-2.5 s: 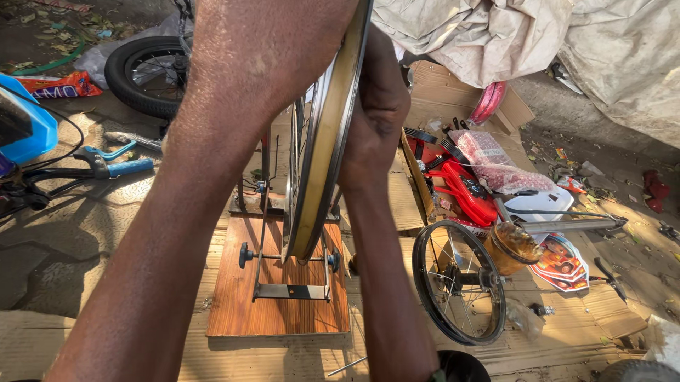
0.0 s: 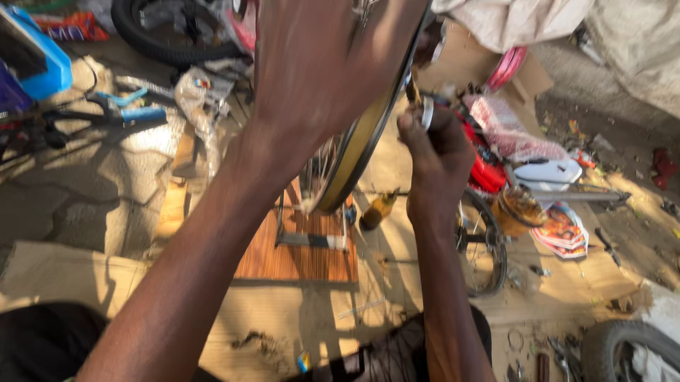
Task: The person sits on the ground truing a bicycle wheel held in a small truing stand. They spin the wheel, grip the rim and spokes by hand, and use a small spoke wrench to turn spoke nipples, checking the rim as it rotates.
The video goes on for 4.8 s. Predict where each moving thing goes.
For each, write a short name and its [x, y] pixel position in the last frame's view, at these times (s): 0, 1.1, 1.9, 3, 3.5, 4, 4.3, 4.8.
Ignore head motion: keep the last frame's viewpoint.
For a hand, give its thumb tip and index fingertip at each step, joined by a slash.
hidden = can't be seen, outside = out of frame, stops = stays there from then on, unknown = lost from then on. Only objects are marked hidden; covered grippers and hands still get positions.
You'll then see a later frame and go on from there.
spoked bicycle wheel with yellow rim tape: [361, 122] [358, 125] [360, 114] [360, 111] [352, 118] [344, 123] [341, 120] [345, 117]
small round metal spoke wrench: [426, 112] [335, 279] [332, 279] [328, 280] [321, 281] [316, 284] [316, 284] [339, 266]
left hand: [405, 0]/outside [359, 154]/[320, 148] [362, 150]/[332, 155] [353, 163]/[330, 172] [337, 167]/[313, 179] [331, 171]/[311, 175] [328, 171]/[309, 174] [324, 140]/[308, 146]
right hand: [406, 120]/[413, 122] [324, 284]/[332, 285] [318, 287]/[327, 281] [316, 291]/[326, 284] [325, 296]/[322, 284] [329, 302]/[321, 279] [327, 301]/[320, 280] [335, 270]/[327, 273]

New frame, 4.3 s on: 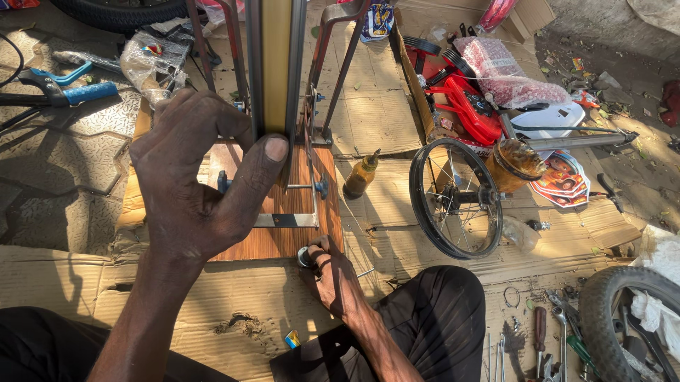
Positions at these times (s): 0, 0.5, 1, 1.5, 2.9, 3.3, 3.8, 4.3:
spoked bicycle wheel with yellow rim tape: [275, 74] [275, 70] [282, 77] [280, 76] [287, 90] stops
small round metal spoke wrench: [306, 257] [327, 238] [320, 242] [317, 243] [325, 243] [355, 219] [335, 212] [339, 212]
left hand: [274, 141]/[257, 146] [261, 103]/[246, 112] [218, 66]/[259, 96] [286, 103]/[277, 107] [226, 164]/[232, 159] [238, 164]/[246, 172] [247, 163]/[256, 176] [247, 174]/[241, 151]
right hand: [319, 273]/[310, 253] [322, 243]/[316, 246] [313, 244]/[317, 256] [310, 247]/[314, 249] [317, 250]/[323, 243] [325, 229]/[341, 228] [316, 220]/[337, 214] [317, 222]/[341, 216]

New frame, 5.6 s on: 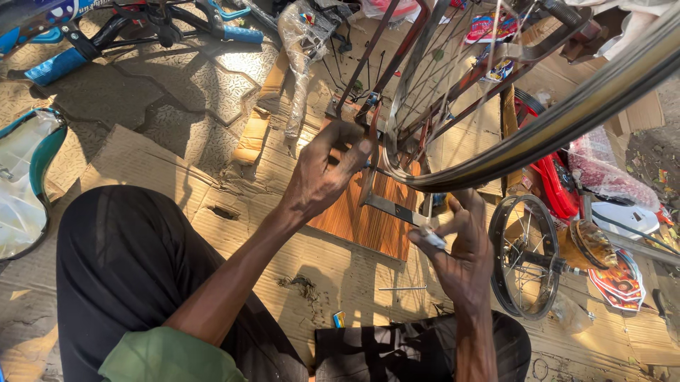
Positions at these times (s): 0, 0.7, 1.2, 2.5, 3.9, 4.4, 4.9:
spoked bicycle wheel with yellow rim tape: [510, 95] [508, 123] [506, 125] [491, 106] [489, 109] [500, 111] [531, 95]
small round metal spoke wrench: [432, 239] [423, 260] [412, 258] [400, 257] [392, 258] stops
left hand: [369, 146]/[361, 137] [473, 132]/[488, 116] [496, 105]/[500, 76] [365, 144]/[361, 137] [592, 84]/[589, 45] [447, 88]/[429, 113] [562, 138]/[544, 88]
right hand: [412, 237]/[430, 240] [411, 255]/[418, 258] [394, 258]/[401, 266] [392, 255]/[398, 255] [382, 255]/[390, 261] [382, 257]/[384, 258] [380, 258]/[381, 259]

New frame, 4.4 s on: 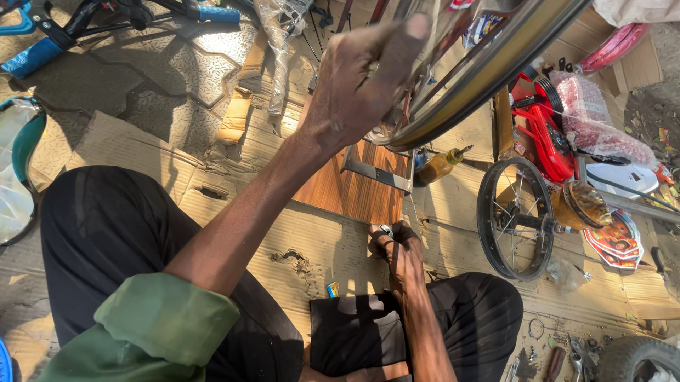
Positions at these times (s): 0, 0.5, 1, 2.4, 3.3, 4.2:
spoked bicycle wheel with yellow rim tape: [478, 69] [505, 47] [496, 40] [466, 47] [509, 36] [460, 71]
small round metal spoke wrench: [386, 230] [383, 231] [380, 213] [352, 227] stops
left hand: [412, 41]/[403, 74] [524, 78]/[507, 30] [504, 72]/[466, 64] [397, 57]/[390, 114] [514, 77]/[479, 57] [347, 118]/[342, 120]
right hand: [375, 230]/[378, 232] [373, 232]/[375, 233] [380, 216]/[379, 213] [361, 220]/[354, 231] [352, 224]/[352, 223] [352, 226]/[352, 226]

